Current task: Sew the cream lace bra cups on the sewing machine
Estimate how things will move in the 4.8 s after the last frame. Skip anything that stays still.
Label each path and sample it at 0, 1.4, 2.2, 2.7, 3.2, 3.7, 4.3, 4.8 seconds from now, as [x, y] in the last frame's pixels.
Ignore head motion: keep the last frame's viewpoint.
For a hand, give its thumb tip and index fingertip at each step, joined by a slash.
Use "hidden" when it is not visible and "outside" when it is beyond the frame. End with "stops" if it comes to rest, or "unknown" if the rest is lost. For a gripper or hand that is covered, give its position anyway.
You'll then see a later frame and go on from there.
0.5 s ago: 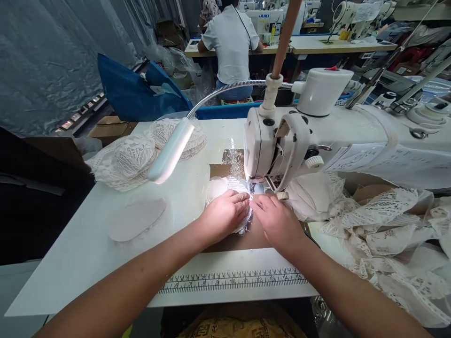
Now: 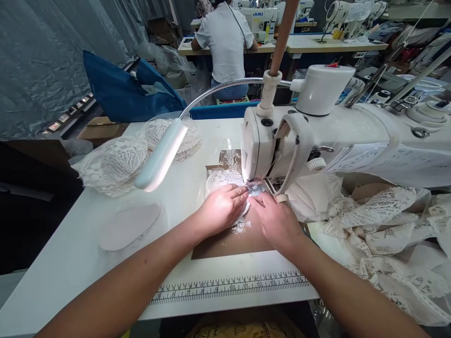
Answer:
cream lace bra cup: [227, 194] [236, 233] [230, 217] [226, 213] [221, 218] stops
left hand: [248, 203]/[251, 197] [247, 222]/[255, 215] [234, 208]/[248, 193] [242, 216]/[237, 221] [235, 215]/[233, 221] [238, 227]/[245, 226] [240, 229]/[253, 225] [241, 222]/[252, 212]
right hand: [264, 208]/[251, 199] [265, 211]/[252, 203] [263, 206]/[254, 204] [267, 209]/[256, 206] [259, 221]/[248, 220] [268, 234]/[255, 230] [273, 235]/[255, 229] [273, 232]/[253, 224]

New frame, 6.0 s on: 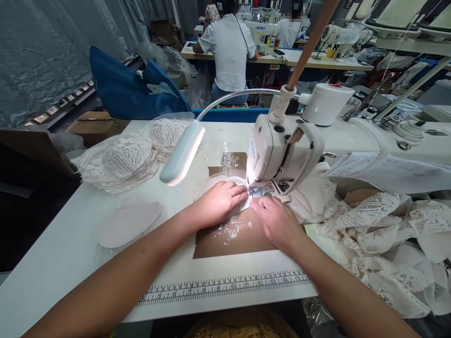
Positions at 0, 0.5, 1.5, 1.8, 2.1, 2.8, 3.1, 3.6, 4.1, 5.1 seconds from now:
cream lace bra cup: [225, 195] [225, 187] [232, 220] [232, 220] [232, 217] [231, 202] [230, 196] [229, 194] stops
left hand: [239, 203]/[250, 197] [237, 198]/[250, 195] [241, 211]/[232, 216] [241, 214]/[243, 212] [239, 214]/[249, 205] [240, 207]/[250, 200] [243, 206]/[251, 199] [243, 207]/[250, 196] [241, 213]/[249, 202] [239, 209]/[234, 212]
right hand: [268, 215]/[251, 208] [265, 211]/[248, 199] [265, 208]/[252, 202] [265, 211]/[251, 201] [264, 212]/[250, 201] [263, 210]/[250, 199] [265, 211]/[250, 203] [265, 209]/[251, 202] [267, 213]/[250, 209] [266, 215]/[250, 212]

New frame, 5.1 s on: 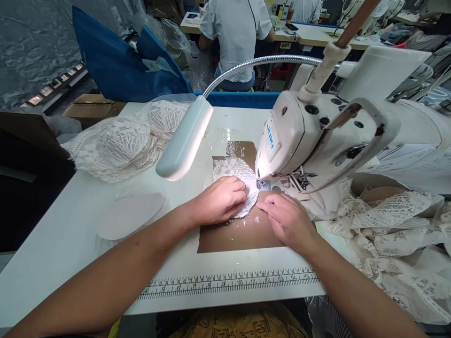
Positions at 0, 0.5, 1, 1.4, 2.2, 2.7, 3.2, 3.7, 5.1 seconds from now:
cream lace bra cup: [235, 183] [235, 184] [235, 182] [235, 181] [233, 180] [231, 180] [232, 180] [233, 182] [228, 176]
left hand: [246, 203]/[241, 206] [247, 205]/[245, 205] [253, 211]/[257, 207] [254, 208]/[259, 201] [253, 209]/[252, 208] [250, 208]/[251, 209] [252, 206]/[259, 200] [252, 201]/[257, 192] [250, 196]/[255, 187]
right hand: [275, 210]/[258, 207] [273, 210]/[255, 207] [275, 213]/[259, 210] [275, 210]/[259, 204] [276, 206]/[261, 199] [274, 212]/[257, 207] [274, 213]/[259, 209] [275, 205]/[260, 196] [274, 206]/[258, 195]

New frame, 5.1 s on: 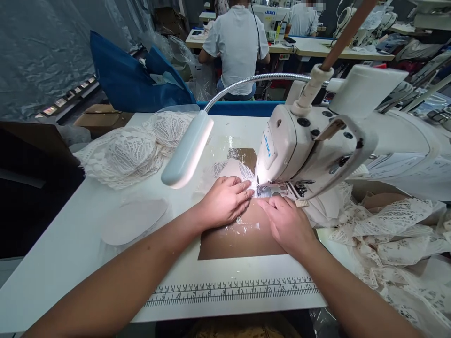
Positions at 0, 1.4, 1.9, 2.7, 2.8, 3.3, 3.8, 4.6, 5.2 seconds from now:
cream lace bra cup: [229, 182] [211, 169] stops
cream lace bra cup: [134, 222] [175, 284] [248, 235] [244, 228] [242, 227] [237, 222] [237, 219] [235, 217] [234, 214]
left hand: [250, 202]/[255, 194] [171, 247]/[169, 250] [240, 200]/[243, 200] [255, 221]/[257, 197] [254, 221]/[258, 196] [247, 215]/[257, 196] [255, 220]/[255, 210] [252, 215]/[252, 208] [249, 214]/[259, 211]
right hand: [275, 213]/[259, 201] [270, 216]/[261, 207] [265, 225]/[260, 226] [265, 216]/[260, 200] [265, 216]/[259, 200] [263, 214]/[261, 204] [272, 213]/[259, 206] [275, 214]/[259, 206] [276, 215]/[259, 205]

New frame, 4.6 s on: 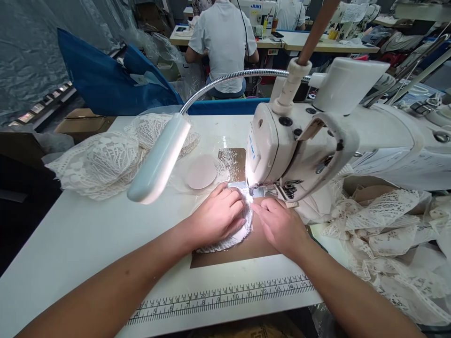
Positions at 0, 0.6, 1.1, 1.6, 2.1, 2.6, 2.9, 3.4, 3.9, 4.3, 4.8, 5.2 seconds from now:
cream lace bra cup: [227, 221] [226, 219] [226, 218] [225, 217] [226, 216] [226, 216] [228, 213] [228, 211] [229, 206] [228, 199] [228, 194] [229, 191]
left hand: [244, 218]/[244, 210] [241, 217]/[252, 213] [241, 218]/[251, 210] [241, 217]/[248, 211] [241, 217]/[249, 210] [244, 220]/[253, 206] [246, 215]/[249, 201] [244, 212]/[251, 205] [238, 209]/[250, 201] [240, 206]/[249, 196] [240, 221]/[244, 205] [238, 205]/[232, 213]
right hand: [268, 214]/[252, 207] [269, 216]/[252, 206] [269, 215]/[253, 204] [266, 219]/[247, 214] [269, 221]/[254, 219] [269, 216]/[254, 213] [269, 212]/[254, 205] [267, 214]/[253, 205] [267, 214]/[251, 206] [266, 211]/[250, 200] [267, 213]/[253, 203] [269, 215]/[250, 205]

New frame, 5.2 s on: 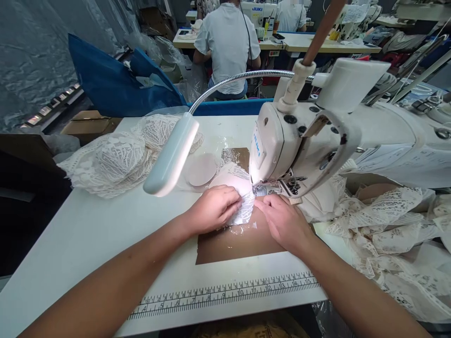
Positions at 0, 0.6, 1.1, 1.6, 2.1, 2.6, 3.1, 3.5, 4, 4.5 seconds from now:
cream lace bra cup: [233, 190] [233, 190] [232, 190] [231, 188] [231, 188] [231, 187] [230, 182] [227, 179] [230, 204] [231, 207]
left hand: [242, 203]/[236, 210] [241, 222]/[253, 206] [242, 219]/[253, 203] [236, 217]/[251, 211] [237, 219]/[253, 214] [244, 213]/[254, 204] [242, 208]/[253, 199] [240, 201]/[251, 194] [244, 215]/[245, 201] [249, 222]/[254, 207]
right hand: [272, 212]/[254, 203] [275, 217]/[256, 203] [275, 211]/[258, 203] [274, 220]/[256, 218] [275, 220]/[256, 218] [273, 220]/[257, 219] [273, 213]/[255, 205] [273, 210]/[255, 199] [272, 210]/[258, 203] [268, 218]/[257, 212]

